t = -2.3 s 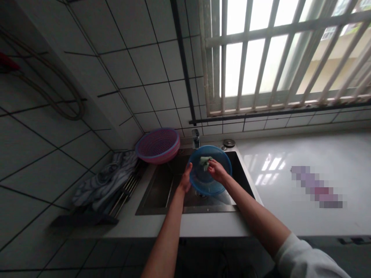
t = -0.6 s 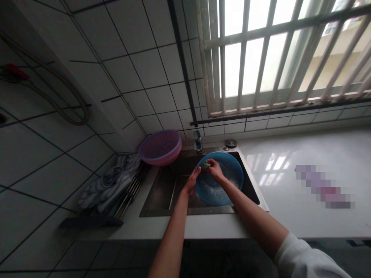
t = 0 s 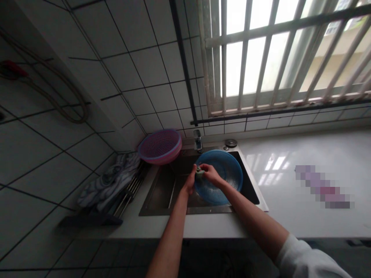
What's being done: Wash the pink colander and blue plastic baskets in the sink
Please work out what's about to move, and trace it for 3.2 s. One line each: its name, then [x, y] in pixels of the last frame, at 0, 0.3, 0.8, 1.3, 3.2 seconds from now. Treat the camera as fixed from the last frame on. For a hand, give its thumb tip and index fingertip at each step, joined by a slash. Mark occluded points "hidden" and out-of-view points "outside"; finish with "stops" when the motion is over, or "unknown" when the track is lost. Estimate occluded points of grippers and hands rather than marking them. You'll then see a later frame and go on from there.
blue plastic basket: [219, 177] [219, 177] [218, 177] [212, 172] [217, 176]
green scrubbing cloth: [199, 171] [201, 171] [210, 160] hidden [198, 174]
right hand: [201, 173]/[199, 170] [201, 171]/[201, 170] [209, 158]/[207, 160] unknown

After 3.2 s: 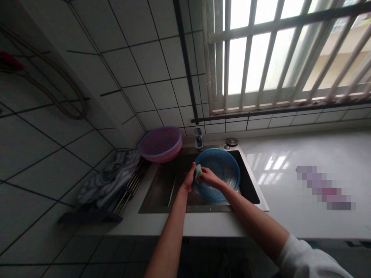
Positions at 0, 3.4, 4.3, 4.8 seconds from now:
green scrubbing cloth: [198, 172] [202, 170] [213, 160] [212, 161]
left hand: [195, 163]/[203, 172] [199, 166]/[201, 163] [200, 166]/[206, 164] [201, 166]/[205, 163]
right hand: [196, 173]/[197, 174] [200, 173]/[200, 173] [210, 160]/[209, 161] [208, 159]/[207, 161]

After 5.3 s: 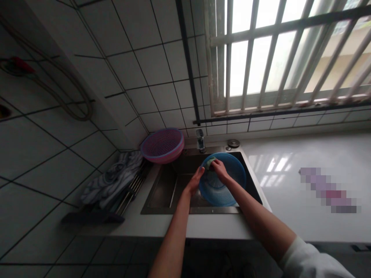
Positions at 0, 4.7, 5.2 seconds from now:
blue plastic basket: [223, 179] [215, 173] [220, 176]
green scrubbing cloth: [210, 164] [202, 176] [203, 170]
right hand: [208, 164]/[208, 166] [200, 175]/[200, 176] [202, 173]/[202, 175]

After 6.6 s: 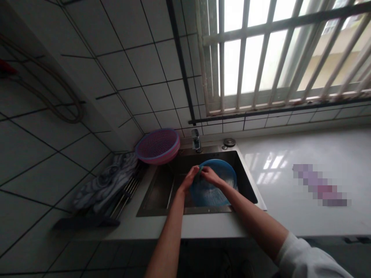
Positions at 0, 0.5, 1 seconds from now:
green scrubbing cloth: [200, 171] [208, 162] [208, 164]
right hand: [197, 172]/[197, 174] [207, 160]/[206, 162] [205, 162]/[205, 164]

